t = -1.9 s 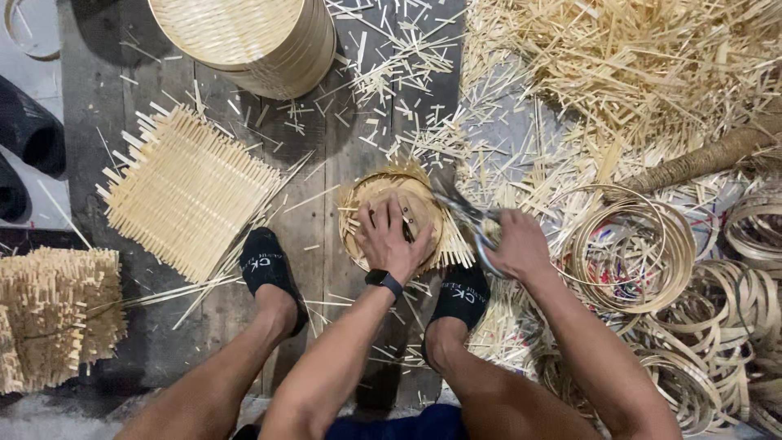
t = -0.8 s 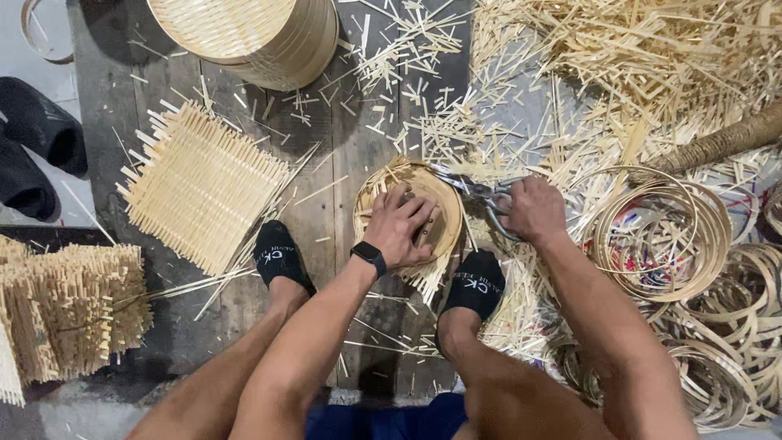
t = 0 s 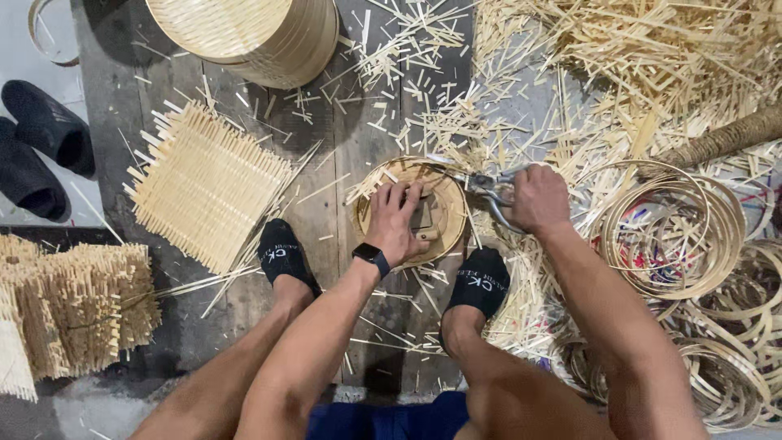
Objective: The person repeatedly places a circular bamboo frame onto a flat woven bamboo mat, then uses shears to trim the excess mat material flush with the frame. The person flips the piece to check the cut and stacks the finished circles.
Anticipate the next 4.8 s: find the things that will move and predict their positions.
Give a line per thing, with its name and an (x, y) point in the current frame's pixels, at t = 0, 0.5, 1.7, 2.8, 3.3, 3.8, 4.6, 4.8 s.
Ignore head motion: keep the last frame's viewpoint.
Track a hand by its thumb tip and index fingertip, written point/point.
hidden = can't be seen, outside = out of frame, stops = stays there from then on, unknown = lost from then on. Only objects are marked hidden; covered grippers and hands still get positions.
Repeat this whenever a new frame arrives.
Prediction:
metal shears: (481, 186) (476, 182) (473, 180) (486, 186) (475, 184) (551, 152) (550, 165) (550, 165)
round wooden mold with handle: (411, 210) (415, 215) (411, 211) (413, 214) (415, 217) (413, 220) (425, 236) (422, 233)
round woven bamboo tray: (411, 211) (415, 215) (411, 211) (413, 214) (415, 217) (413, 220) (425, 232) (422, 229)
left hand: (423, 246)/(421, 184) (437, 241)/(416, 182) (441, 239)/(432, 192) (434, 242)/(426, 186) (425, 253)/(444, 201) (426, 225)/(428, 200) (428, 177)/(421, 170) (385, 171)/(378, 169)
right hand: (497, 196)/(521, 181) (490, 204)/(520, 182) (488, 203)/(513, 182) (491, 201)/(522, 182) (489, 205)/(523, 195) (519, 180)/(561, 187) (460, 208)/(469, 209) (459, 231)/(470, 223)

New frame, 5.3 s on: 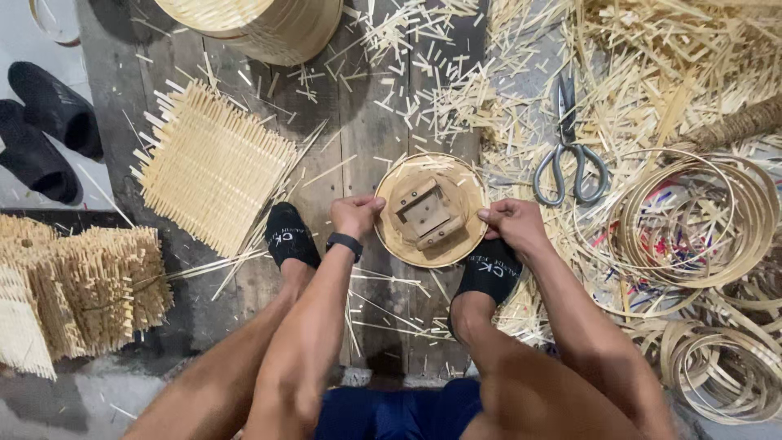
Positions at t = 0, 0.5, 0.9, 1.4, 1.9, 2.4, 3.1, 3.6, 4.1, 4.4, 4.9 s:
round wooden mold with handle: (430, 211) (436, 190) (443, 183) (466, 184) (519, 191) (506, 195) (506, 195) (460, 196) (421, 167) stops
round woven bamboo tray: (430, 210) (435, 190) (420, 185) (415, 169) (387, 170) (415, 139) outside outside stops
woven bamboo mat: (216, 169) (216, 169) (216, 169) (216, 169) (216, 169) (216, 169) (216, 169) (216, 169) (216, 169) (211, 152) (181, 130)
left hand: (382, 197)/(375, 196) (419, 230)/(421, 224) (410, 203)/(400, 168) (372, 147)/(379, 145) (453, 194)/(430, 161) (404, 205)/(418, 182) (240, 12)/outside (410, 142)/(397, 138) (290, 171)/(267, 134) (268, 188)/(243, 176) (212, 153)/(210, 149)
right hand: (479, 209)/(484, 212) (469, 220)/(465, 224) (435, 226)/(488, 151) (482, 206)/(490, 151) (545, 215)/(544, 174) (531, 217)/(529, 188) (536, 214)/(532, 185) (509, 191)/(486, 180) (483, 182)/(472, 193) (487, 194)/(472, 200) (498, 185)/(482, 191)

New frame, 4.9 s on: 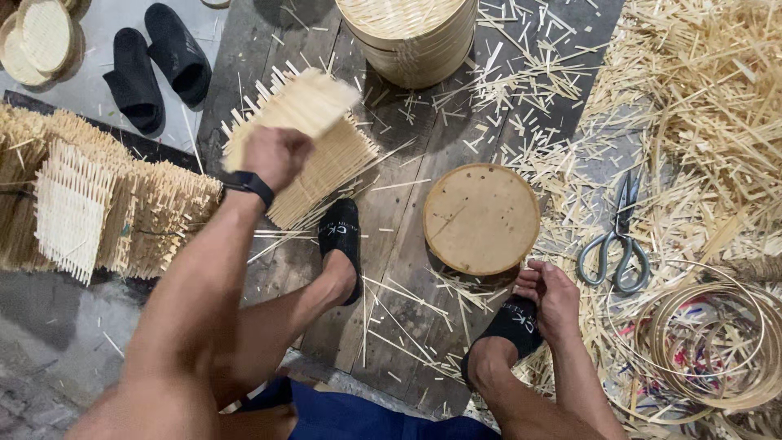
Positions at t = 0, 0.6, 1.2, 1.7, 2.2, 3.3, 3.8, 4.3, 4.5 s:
woven bamboo mat: (293, 120) (312, 145) (476, 224) (481, 231) (460, 232) (488, 233) stops
thin bamboo hoop: (690, 315) (690, 315) (690, 315) (690, 315) (690, 315) (587, 186) (513, 258) (510, 230) (502, 232)
left hand: (310, 147)/(308, 143) (346, 212)/(331, 186) (442, 273)/(487, 251) (435, 217)/(430, 197) (414, 219)/(393, 190) (498, 214)/(543, 215) (452, 172)/(449, 209) (424, 155)/(427, 188) (425, 161)/(415, 190)
right hand: (547, 261)/(528, 260) (540, 268)/(521, 270) (582, 255)/(544, 245) (528, 246)/(536, 243) (592, 301)/(614, 299) (667, 335)/(658, 304) (641, 208)/(623, 245) (654, 226)/(617, 262) (637, 225)/(625, 273)

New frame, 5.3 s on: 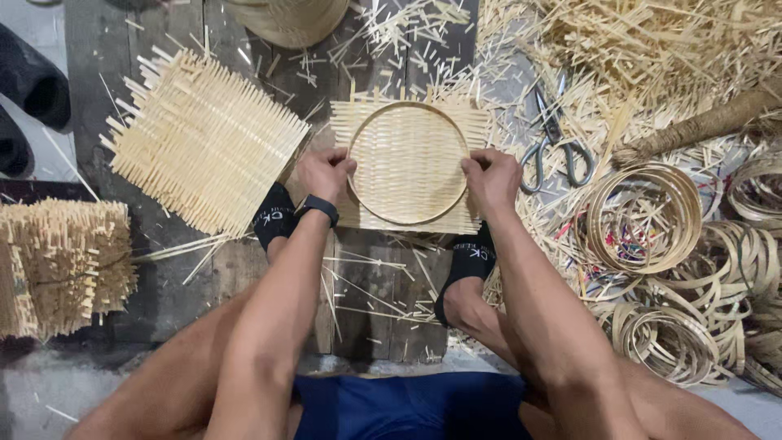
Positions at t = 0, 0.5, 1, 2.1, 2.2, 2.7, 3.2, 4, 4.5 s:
metal shears: (553, 139) (553, 139) (553, 139) (553, 139) (553, 139) (553, 139) (553, 139) (553, 139) (547, 173)
thin bamboo hoop: (408, 163) (405, 162) (410, 164) (418, 179) (413, 181) (410, 184) (410, 186) (402, 176) (400, 181)
left hand: (354, 158)/(348, 146) (353, 161)/(345, 153) (356, 162)/(350, 156) (411, 111)/(412, 108) (411, 114)/(411, 112) (417, 109)/(412, 118) (398, 104)/(385, 128) (375, 223)/(387, 206) (427, 192)/(380, 135)
right hand: (465, 157)/(470, 152) (460, 160)/(466, 154) (464, 160)/(470, 153) (388, 198)/(384, 161) (424, 142)/(424, 109) (437, 108)/(439, 116) (445, 112)/(438, 139) (533, 179)/(559, 170) (531, 198)/(536, 189)

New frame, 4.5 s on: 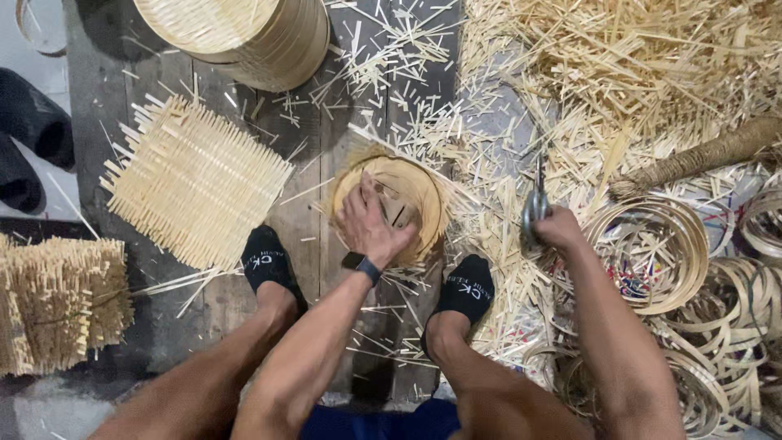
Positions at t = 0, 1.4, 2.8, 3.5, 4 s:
metal shears: (538, 205) (463, 195) (476, 193) (454, 193) (457, 198)
round wooden mold with handle: (390, 208) (405, 219) (402, 223) stops
woven bamboo mat: (390, 208) (405, 222) (402, 224) stops
thin bamboo hoop: (390, 210) (405, 222) (402, 224) stops
left hand: (414, 225)/(363, 170) (425, 260)/(423, 198) (425, 257)/(421, 208) (425, 245)/(395, 191) (405, 264)/(411, 202)
right hand: (526, 227)/(534, 217) (480, 206)/(502, 196) (478, 207)/(512, 200) (474, 208)/(496, 192) (473, 210)/(496, 196)

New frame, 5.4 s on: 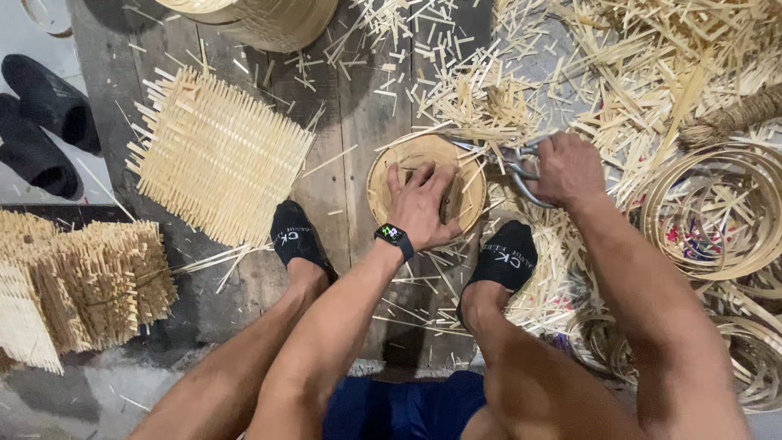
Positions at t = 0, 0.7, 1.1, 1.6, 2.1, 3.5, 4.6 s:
metal shears: (503, 155) (576, 142) stops
round wooden mold with handle: (426, 191) (428, 197) (436, 204) (432, 201) (432, 197) (498, 191) (529, 185)
woven bamboo mat: (426, 191) (428, 196) (437, 201) (432, 199) (432, 197) (408, 168) (417, 88)
thin bamboo hoop: (426, 191) (428, 196) (437, 201) (432, 199) (432, 197) (408, 168) (417, 88)
left hand: (455, 226)/(451, 165) (428, 166)/(423, 145) (440, 140)/(433, 138) (380, 151)/(375, 164) (384, 180)/(383, 180) (355, 137)/(361, 146) (382, 159)/(403, 140)
right hand: (512, 174)/(548, 152) (549, 172)/(606, 156) (477, 187)/(484, 187) (476, 208)/(484, 203) (482, 203)/(483, 204) (524, 203)/(512, 179) (557, 197)/(536, 179)

